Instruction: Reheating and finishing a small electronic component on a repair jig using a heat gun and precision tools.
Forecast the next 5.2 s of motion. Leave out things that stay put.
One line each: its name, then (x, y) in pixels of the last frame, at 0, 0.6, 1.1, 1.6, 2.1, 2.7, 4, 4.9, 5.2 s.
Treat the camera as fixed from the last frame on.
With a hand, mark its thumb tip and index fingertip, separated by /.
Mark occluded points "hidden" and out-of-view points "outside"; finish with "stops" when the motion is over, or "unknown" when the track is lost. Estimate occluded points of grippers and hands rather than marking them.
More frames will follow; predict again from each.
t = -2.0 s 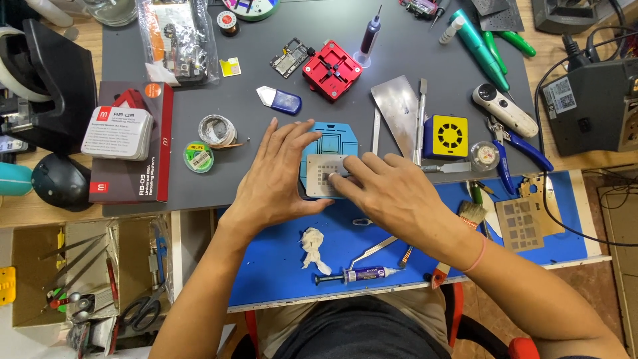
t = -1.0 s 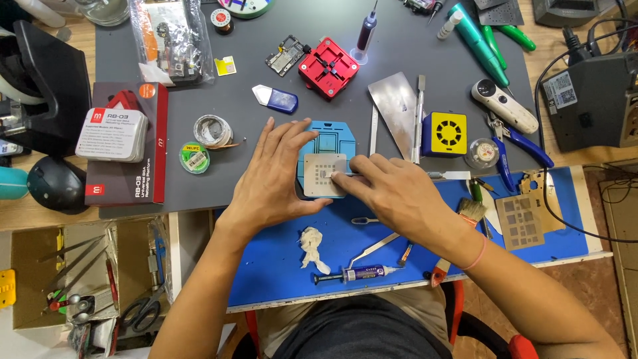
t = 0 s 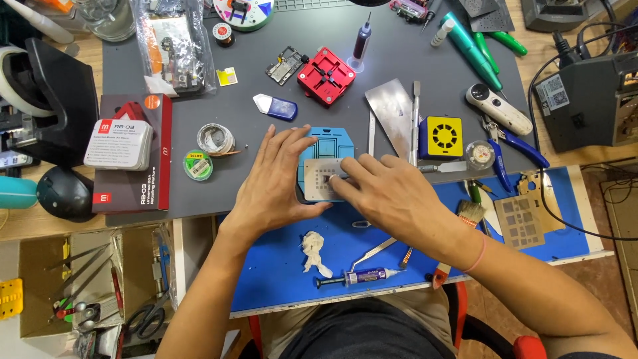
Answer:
double-ended metal spatula: (425, 169) (429, 170) (429, 166) (440, 166) (442, 165) (367, 154) (383, 165) (372, 199) (380, 205)
left hand: (326, 204)/(318, 137) (327, 205)/(318, 136) (327, 205)/(318, 137) (330, 204)/(319, 137) (333, 202)/(318, 133) (337, 200)/(317, 131) (335, 200)/(319, 133) (310, 194)/(303, 170) (332, 261)/(329, 248)
right hand: (349, 179)/(340, 183) (353, 180)/(346, 187) (354, 176)/(345, 183) (367, 175)/(355, 180) (373, 174)/(352, 176) (378, 161)/(363, 150) (398, 174)/(386, 146) (387, 202)/(366, 192) (395, 206)/(374, 196)

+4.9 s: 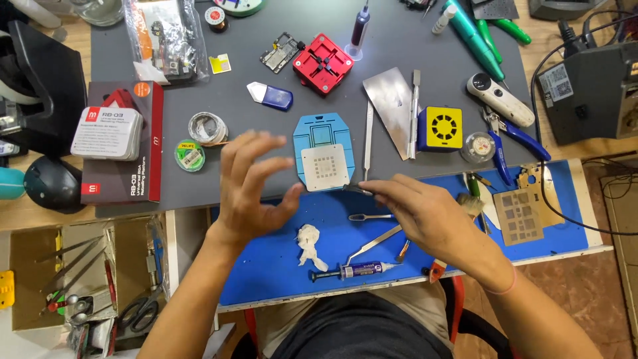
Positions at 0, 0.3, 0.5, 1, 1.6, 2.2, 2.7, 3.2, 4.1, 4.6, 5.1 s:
double-ended metal spatula: (367, 191) (375, 198) (374, 201) (354, 222) (357, 184) (365, 185) (433, 167) (430, 155) (423, 152) stops
crumpled white tissue: (309, 245) (315, 244) (309, 240) (318, 221) (315, 223) (321, 218) stops
left hand: (303, 186)/(295, 161) (326, 255)/(323, 242) (310, 248)/(310, 236) (312, 229)/(312, 208) (311, 229)/(309, 216) (322, 228)/(319, 214) (299, 202)/(299, 184) (302, 206)/(300, 186) stops
right hand: (382, 195)/(360, 185) (390, 199)/(369, 189) (386, 204)/(367, 194) (365, 224)/(350, 214) (378, 191)/(364, 182) (389, 193)/(374, 185) (364, 172)/(342, 172) (364, 168)/(343, 169) (354, 169)/(340, 170) stops

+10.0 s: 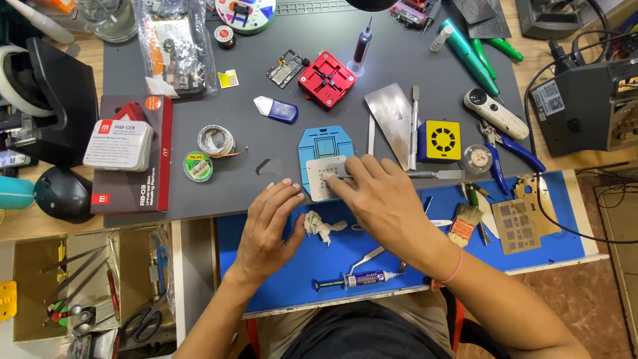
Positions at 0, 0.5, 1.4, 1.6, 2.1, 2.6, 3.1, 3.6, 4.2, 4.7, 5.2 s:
double-ended metal spatula: (417, 175) (446, 174) (432, 160) (428, 159) (424, 157) (419, 159) (426, 157) (377, 163) (379, 183) (403, 193) (382, 192)
left hand: (306, 216)/(305, 195) (307, 214)/(306, 195) (306, 214)/(306, 195) (305, 213)/(305, 194) (306, 214)/(305, 194) (307, 214)/(306, 194) (306, 214)/(305, 194) (307, 214)/(304, 194) (324, 220)/(305, 141) (327, 207)/(317, 131) (330, 206)/(311, 149)
right hand: (348, 180)/(333, 178) (383, 176)/(359, 172) (361, 177)/(348, 179) (358, 175)/(347, 177) (354, 176)/(344, 179) (349, 175)/(340, 178) (364, 172)/(346, 175) (366, 170)/(339, 160) (385, 195)/(379, 172) (407, 204)/(402, 182) (393, 208)/(383, 184)

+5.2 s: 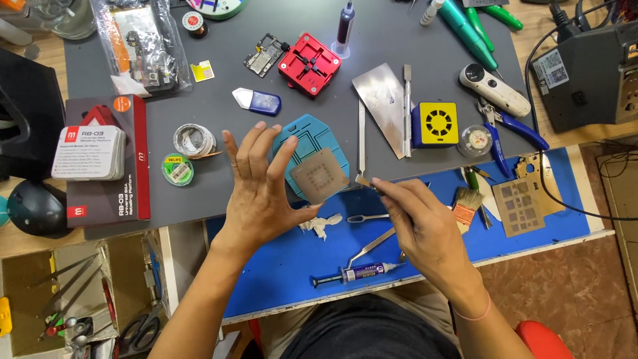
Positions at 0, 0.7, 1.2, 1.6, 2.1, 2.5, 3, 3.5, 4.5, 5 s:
double-ended metal spatula: (375, 186) (359, 189) (346, 188) (341, 188) (343, 187) (340, 189) (360, 177) (415, 140) (418, 129) (362, 179)
blue reballing jig with metal stencil: (313, 159) (303, 164) stops
left hand: (323, 202)/(295, 144) (333, 202)/(282, 145) stops
right hand: (387, 202)/(375, 178) (357, 197)/(331, 172) (352, 199)/(327, 176) (344, 200)/(328, 176) (348, 203)/(326, 176) (344, 202)/(327, 178) (376, 182)/(335, 168) (355, 166)/(329, 164) (368, 151)/(329, 155) (354, 187)/(333, 171)

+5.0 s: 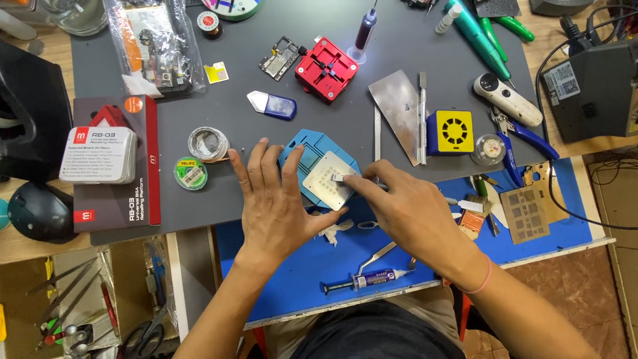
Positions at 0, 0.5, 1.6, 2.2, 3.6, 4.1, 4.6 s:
double-ended metal spatula: (379, 185) (366, 188) (362, 192) (358, 190) stops
right hand: (371, 194)/(350, 177) (376, 200)/(352, 179) (370, 202)/(356, 185) (360, 197)/(351, 185) (362, 196)/(354, 190) (357, 204)/(343, 183) (357, 202)/(344, 185)

